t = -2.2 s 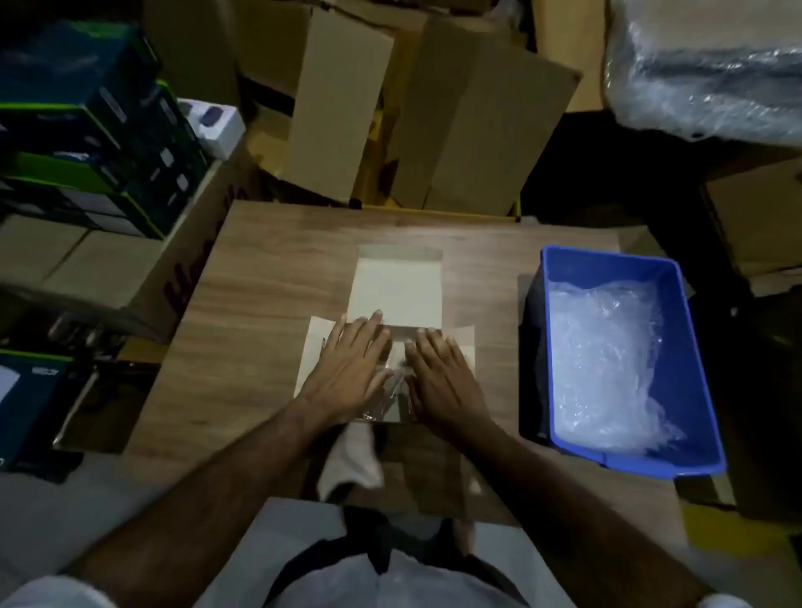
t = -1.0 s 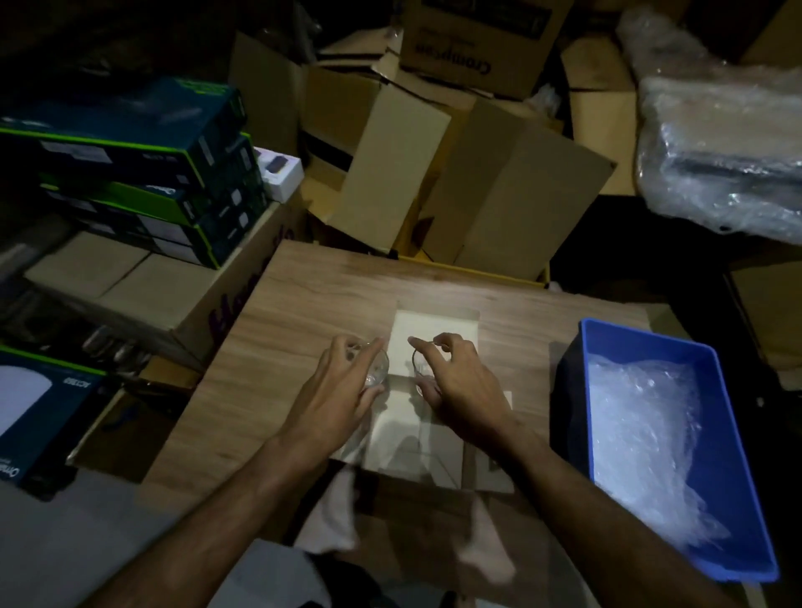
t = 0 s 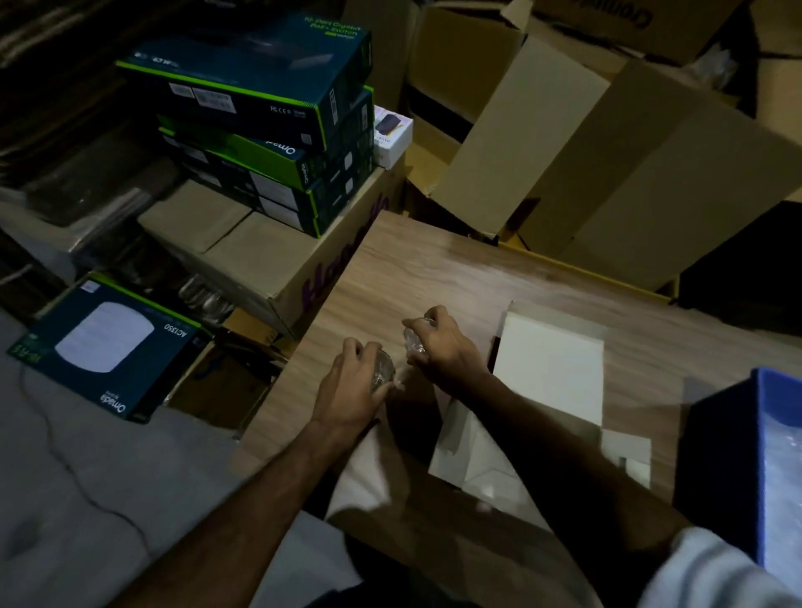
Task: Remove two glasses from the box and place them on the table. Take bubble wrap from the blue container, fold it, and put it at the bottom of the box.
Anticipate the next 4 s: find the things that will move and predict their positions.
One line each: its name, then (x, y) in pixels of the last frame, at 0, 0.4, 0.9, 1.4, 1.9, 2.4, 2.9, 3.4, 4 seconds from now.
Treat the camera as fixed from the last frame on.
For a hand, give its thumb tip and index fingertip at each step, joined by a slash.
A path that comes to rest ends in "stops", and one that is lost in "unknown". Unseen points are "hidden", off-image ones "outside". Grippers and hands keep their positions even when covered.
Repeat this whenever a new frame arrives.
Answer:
bubble wrap sheet: (784, 501) (784, 501) (784, 501) (784, 501) (787, 518) outside (737, 498) (629, 436) (530, 461)
left hand: (393, 385)/(379, 347) (422, 367)/(408, 323) (643, 450)/(646, 394) (785, 549)/(773, 487) (755, 493)/(775, 434) (769, 581)/outside (797, 472)/outside (586, 393)/(608, 405) (479, 370)/(485, 396)
right hand: (410, 357)/(409, 321) (446, 352)/(452, 320) (707, 465)/(733, 423) outside outside outside outside (759, 439)/(782, 457) (636, 474)/(651, 447)

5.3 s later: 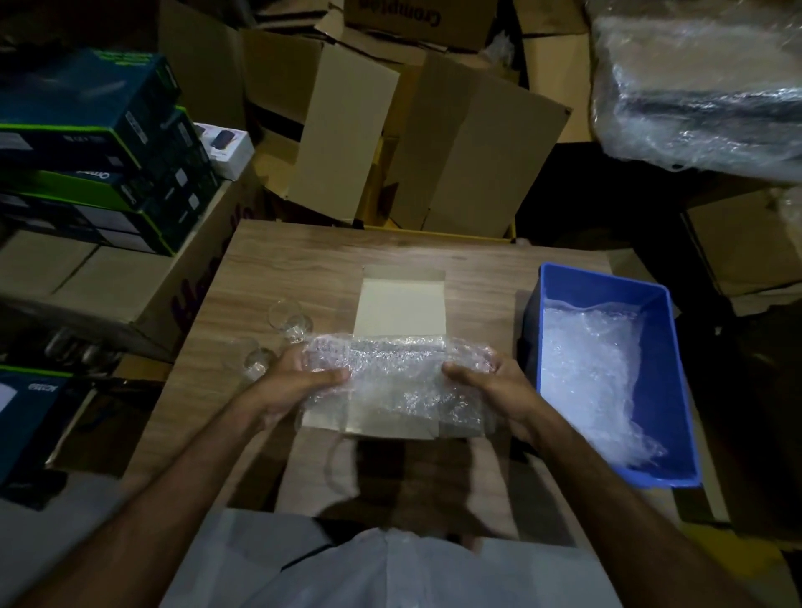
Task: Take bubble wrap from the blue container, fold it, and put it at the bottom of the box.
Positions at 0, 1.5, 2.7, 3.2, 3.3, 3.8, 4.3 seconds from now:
bubble wrap sheet: (399, 382) (416, 322) (395, 385) (395, 397) (393, 399) (400, 399) (400, 397)
left hand: (345, 383)/(326, 356) (389, 340)/(384, 348) (376, 385)/(378, 338) (390, 400)/(382, 373) (384, 406)/(381, 378) (383, 411)/(389, 367) (528, 367)/(524, 340)
right hand: (447, 369)/(451, 357) (419, 349)/(417, 348) (417, 392)/(426, 345) (418, 418)/(419, 403) (409, 418)/(409, 395) (415, 402)/(411, 371) (571, 394)/(585, 364)

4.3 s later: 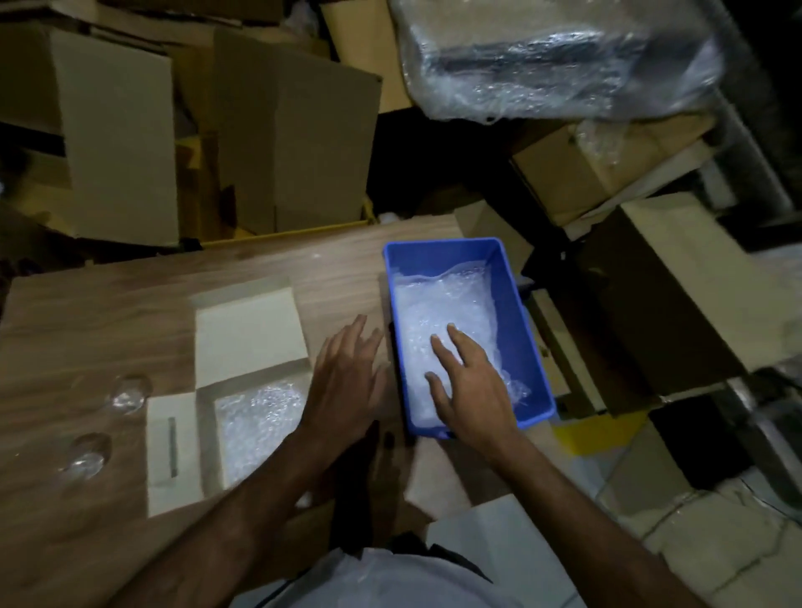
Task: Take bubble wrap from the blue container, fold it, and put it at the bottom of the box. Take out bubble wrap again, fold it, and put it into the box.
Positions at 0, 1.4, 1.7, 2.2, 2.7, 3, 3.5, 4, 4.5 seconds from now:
bubble wrap sheet: (449, 338) (465, 333) (461, 338) (440, 364) (299, 339) (267, 392) (236, 431) (240, 427) (257, 427)
left hand: (381, 362)/(375, 334) (445, 336)/(439, 296) (416, 349)/(429, 331) (395, 349)/(403, 321) (225, 300)/(235, 335) (204, 377)/(153, 323) (161, 426)/(167, 411) (188, 431)/(127, 378) (234, 454)/(215, 405)
right hand: (431, 372)/(438, 338) (504, 353)/(498, 329) (496, 367)/(488, 333) (485, 344)/(481, 316) (335, 328)/(345, 311) (305, 364)/(320, 289) (294, 394)/(316, 396) (275, 425)/(301, 336) (297, 419)/(284, 391)

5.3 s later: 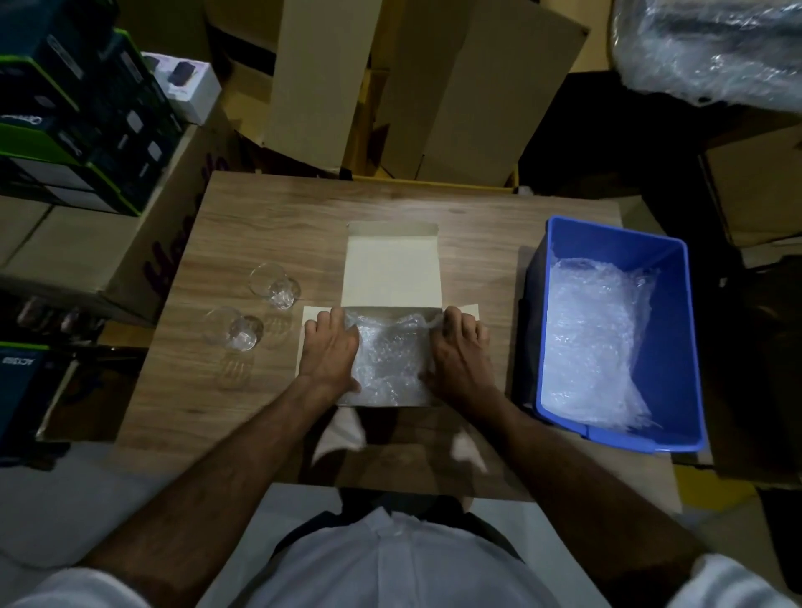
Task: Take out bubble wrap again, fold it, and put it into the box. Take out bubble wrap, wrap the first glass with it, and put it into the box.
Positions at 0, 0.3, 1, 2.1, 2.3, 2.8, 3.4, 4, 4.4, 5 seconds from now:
bubble wrap sheet: (595, 343) (595, 343) (595, 343) (595, 343) (595, 343) (602, 336) (640, 341) (577, 299) (468, 316) (417, 335)
left hand: (366, 386)/(352, 335) (366, 372)/(376, 352) (381, 351)/(388, 323) (573, 339)/(565, 301) (557, 337)/(564, 295) (557, 332)/(571, 284) (573, 331)/(620, 288) (514, 268)/(535, 265) (404, 255)/(418, 284) (388, 310)/(366, 261)
right hand: (422, 377)/(437, 322) (412, 377)/(405, 367) (410, 380)/(406, 335) (583, 393)/(606, 340) (590, 405)/(587, 350) (609, 373)/(592, 364) (650, 365)/(645, 343) (601, 318)/(606, 293) (526, 243)/(484, 264) (448, 331)/(453, 272)

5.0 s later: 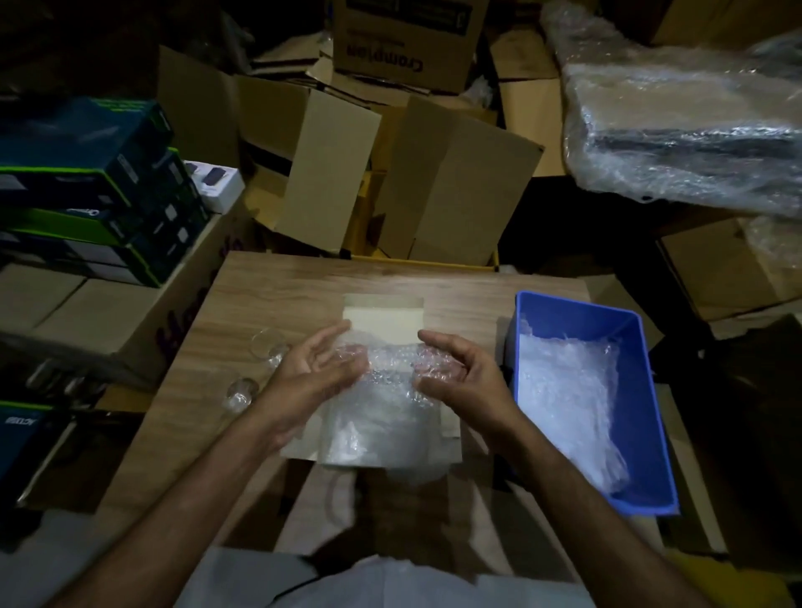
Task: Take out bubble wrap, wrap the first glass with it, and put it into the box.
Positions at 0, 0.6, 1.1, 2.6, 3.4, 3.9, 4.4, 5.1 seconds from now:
clear drinking glass: (273, 351) (273, 351) (273, 351) (273, 351) (273, 351) (273, 351) (273, 351) (287, 342)
bubble wrap sheet: (391, 389) (382, 362) (372, 386) (364, 402) (351, 405) (314, 389) (287, 366) (299, 330)
left hand: (366, 366)/(351, 325) (356, 360)/(356, 348) (357, 406)/(349, 340) (344, 389)/(332, 355) (328, 400)/(337, 396) (292, 402)/(299, 376) (261, 372)/(254, 356) (285, 358)/(282, 317)
right hand: (419, 386)/(424, 335) (414, 329)/(408, 336) (393, 404)/(402, 346) (371, 406)/(384, 379) (366, 391)/(378, 393) (340, 387)/(331, 376) (302, 372)/(299, 360) (314, 331)/(312, 326)

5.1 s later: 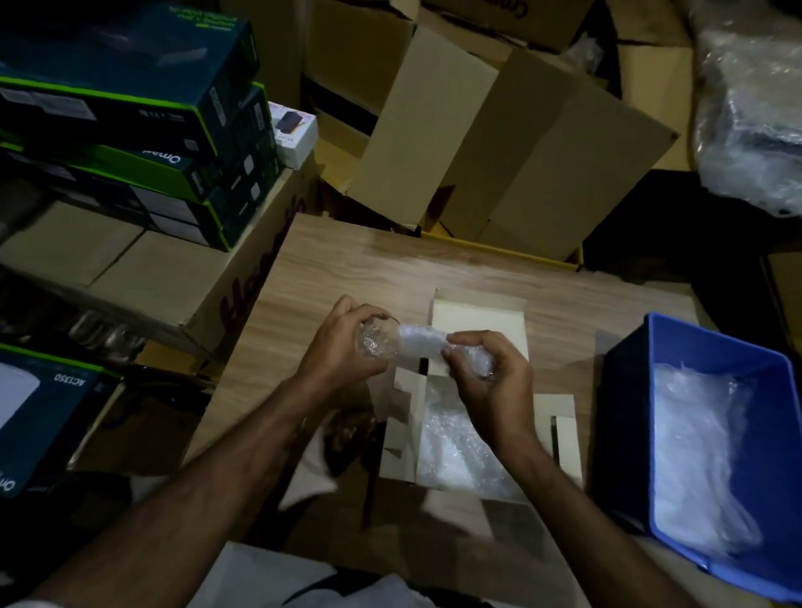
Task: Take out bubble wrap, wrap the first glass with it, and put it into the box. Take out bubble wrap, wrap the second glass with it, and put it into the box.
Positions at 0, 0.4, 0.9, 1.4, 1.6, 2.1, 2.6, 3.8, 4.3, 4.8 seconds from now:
clear drinking glass: (378, 338) (434, 358) (489, 391) (503, 399) (501, 401) (501, 413) (491, 448) (500, 424) stops
bubble wrap sheet: (439, 349) (477, 364) (511, 389) (507, 397) (504, 398) (503, 411) (492, 446) (500, 424) stops
left hand: (388, 363)/(386, 314) (452, 388)/(441, 334) (513, 428)/(498, 366) (526, 439)/(504, 378) (521, 443)/(498, 383) (517, 450)/(500, 399) (455, 433)/(451, 377) (636, 442)/(637, 393) (671, 456)/(673, 403) (665, 447)/(686, 398)
right hand: (448, 348)/(449, 343) (470, 362)/(478, 352) (538, 381)/(527, 376) (563, 417)/(517, 400) (536, 424)/(509, 393) (539, 434)/(519, 401) (512, 437)/(498, 426) (689, 462)/(701, 426) (663, 514)/(670, 445) (694, 475)/(673, 447)

